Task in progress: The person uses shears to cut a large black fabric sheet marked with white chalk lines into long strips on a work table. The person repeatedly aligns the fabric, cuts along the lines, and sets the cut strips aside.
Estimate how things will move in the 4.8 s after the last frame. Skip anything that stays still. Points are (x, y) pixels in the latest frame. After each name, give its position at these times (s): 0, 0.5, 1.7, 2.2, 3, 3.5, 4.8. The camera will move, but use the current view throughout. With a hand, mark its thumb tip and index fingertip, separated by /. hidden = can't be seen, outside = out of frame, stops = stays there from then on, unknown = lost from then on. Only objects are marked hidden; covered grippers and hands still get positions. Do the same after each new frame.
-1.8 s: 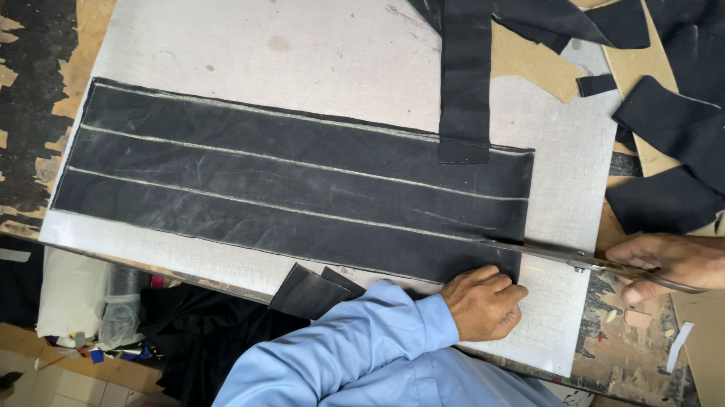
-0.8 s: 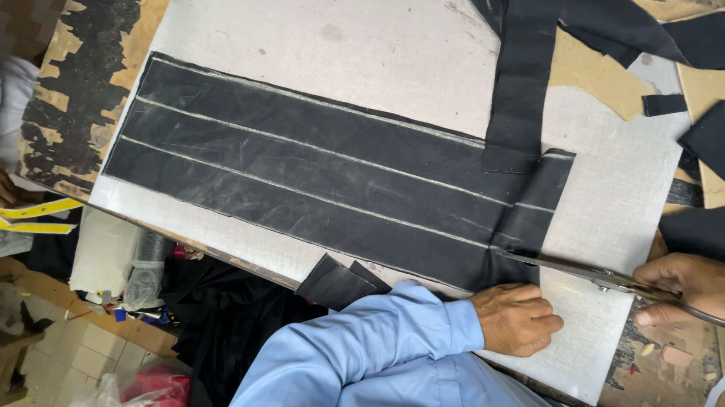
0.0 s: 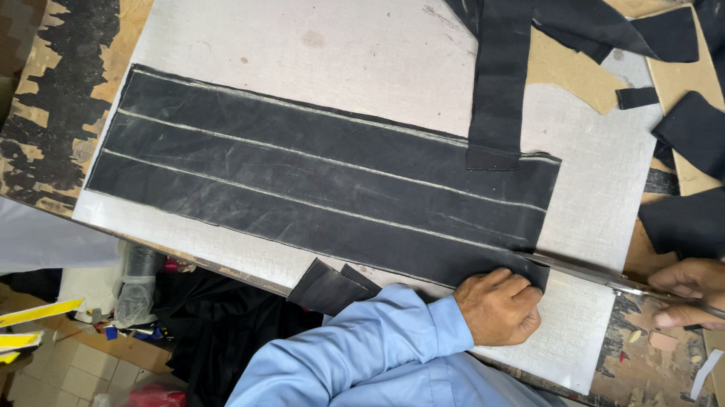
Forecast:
large brass-handled shears: (625, 286) (570, 270) (531, 256) (507, 252) (451, 229) (435, 226) (353, 207)
chalk-lined black fabric sheet: (321, 180) (328, 181) (349, 192) (352, 195) (353, 189) (329, 185) (293, 172)
left hand: (530, 308)/(528, 299) (541, 320)/(539, 309) (537, 317)/(537, 311) (538, 316)/(537, 311) (355, 272)/(354, 251) (344, 267)/(342, 249) (269, 246)/(262, 229)
right hand: (648, 321)/(655, 309) (592, 310)/(612, 304) (544, 288)/(570, 279) (516, 281)/(549, 280) (466, 259)/(495, 252) (446, 257)/(470, 249) (362, 235)/(390, 230)

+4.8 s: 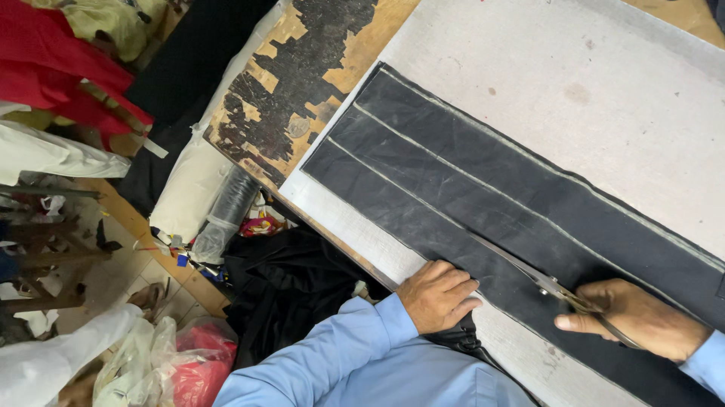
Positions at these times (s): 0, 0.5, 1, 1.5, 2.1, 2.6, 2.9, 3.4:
large brass-handled shears: (552, 287) (394, 230) (299, 191) (232, 159) (198, 149) (228, 149) (253, 151) (280, 155)
chalk-lined black fabric sheet: (515, 232) (514, 227) (504, 220) (500, 215) (494, 206) (492, 204) (495, 199) (489, 187)
right hand: (559, 324)/(596, 333) (541, 312)/(577, 315) (517, 295)/(548, 298) (491, 278)/(522, 281) (464, 256)/(494, 261) (432, 235)/(462, 237) (410, 217)/(436, 224) (396, 205)/(425, 212)

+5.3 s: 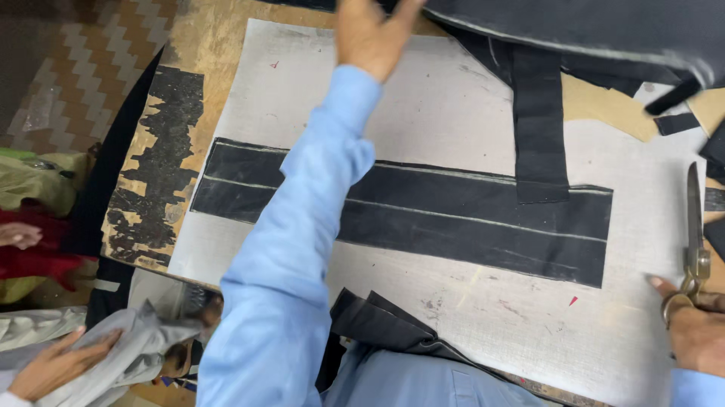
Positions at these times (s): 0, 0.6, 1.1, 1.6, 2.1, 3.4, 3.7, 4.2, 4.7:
large brass-handled shears: (694, 260) (546, 186) (546, 186) (546, 186) (546, 186) (639, 247) (713, 265) outside (689, 250)
chalk-lined black fabric sheet: (402, 210) (424, 215) (413, 213) (412, 210) (399, 228) (385, 223) (385, 223) (383, 209) (394, 208)
right hand: (660, 292)/(672, 304) (607, 259)/(610, 270) (621, 258)/(622, 261) (625, 260)/(618, 261) (593, 264)/(600, 258) (654, 305)/(683, 296) (709, 339)/outside outside outside

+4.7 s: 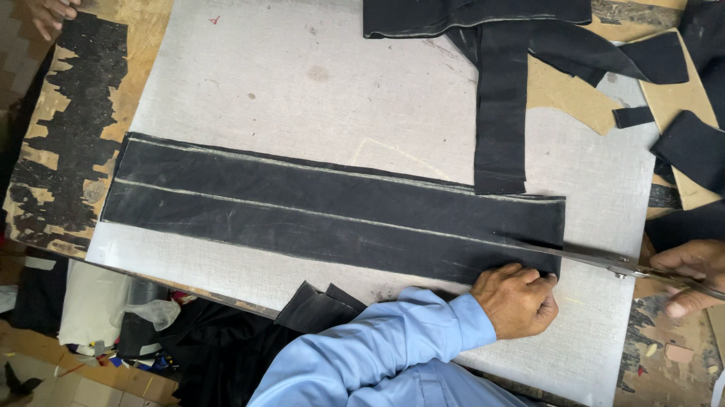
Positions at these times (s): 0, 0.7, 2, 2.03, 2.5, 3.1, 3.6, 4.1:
large brass-handled shears: (623, 267) (625, 263) (577, 250) (575, 252) (548, 246) (511, 240) (472, 232) (435, 229)
left hand: (547, 298)/(552, 279) (545, 295)/(548, 277) (552, 305)/(558, 284) (551, 304)/(558, 283) (552, 302)/(561, 284) (543, 299)/(551, 287) (521, 296)/(536, 284) (356, 263)/(355, 245)
right hand: (659, 313)/(666, 295) (653, 301)/(658, 295) (605, 282)/(624, 274) (603, 282)/(622, 275) (569, 277)/(593, 269) (534, 269)/(555, 262) (504, 261)/(528, 253) (466, 260)/(492, 251)

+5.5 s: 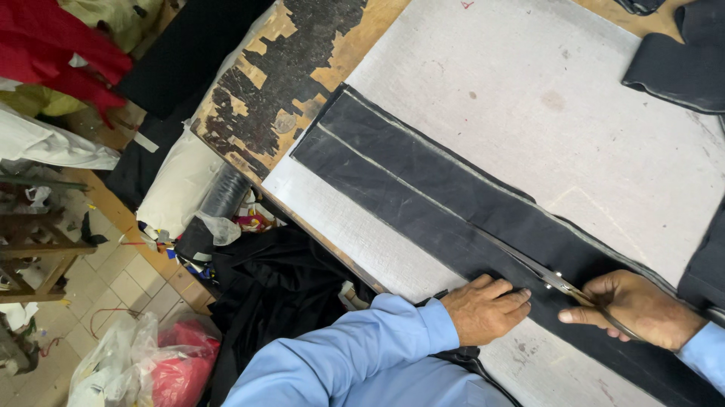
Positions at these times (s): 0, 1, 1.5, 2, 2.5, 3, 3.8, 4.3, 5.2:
large brass-handled shears: (555, 282) (518, 244) (495, 227) (476, 216) (451, 199) (433, 187) (414, 169) (406, 171) (402, 174)
chalk-lined black fabric sheet: (498, 232) (506, 218) (511, 214) (517, 212) (509, 205) (515, 202) (518, 190) (493, 191) (486, 193)
long black fabric strip: hidden hidden hidden hidden hidden (495, 250) (496, 237) (480, 245) (475, 248)
left hand: (510, 317)/(526, 305) (516, 317)/(523, 307) (520, 324)/(524, 313) (525, 342)/(530, 323) (531, 349)/(543, 331) (540, 348)/(556, 325) (536, 340)/(553, 316) (310, 151)/(299, 147) (304, 148)/(302, 149)
right hand: (560, 317)/(595, 322) (512, 275)/(545, 280) (488, 258)/(522, 260) (463, 243)/(490, 245) (433, 223)/(466, 228) (418, 213)/(446, 215) (388, 197)/(421, 198) (380, 190)/(415, 196) (383, 197)/(411, 198)

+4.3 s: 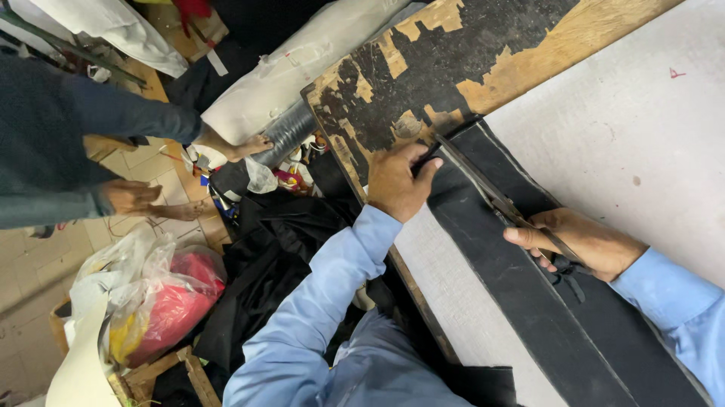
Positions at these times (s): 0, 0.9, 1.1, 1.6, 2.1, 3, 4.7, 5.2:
large brass-handled shears: (505, 209) (495, 209) (488, 205) (501, 244) stops
chalk-lined black fabric sheet: (566, 254) (554, 251) (547, 263) (547, 263) (547, 263) (542, 283) (552, 283) (552, 282)
long black fabric strip: (532, 303) (520, 301) (525, 302) (504, 309) (482, 296) (499, 334) stops
left hand: (441, 163)/(428, 153) (425, 152)/(420, 151) (426, 151)/(418, 147) (410, 171)/(402, 164) (406, 229)/(424, 230) (486, 152)/(468, 114) (475, 155)/(465, 149) (458, 129)/(453, 127)
right hand: (505, 236)/(536, 256) (495, 240)/(528, 253) (489, 236)/(530, 251) (616, 379)/(641, 365) outside outside unknown

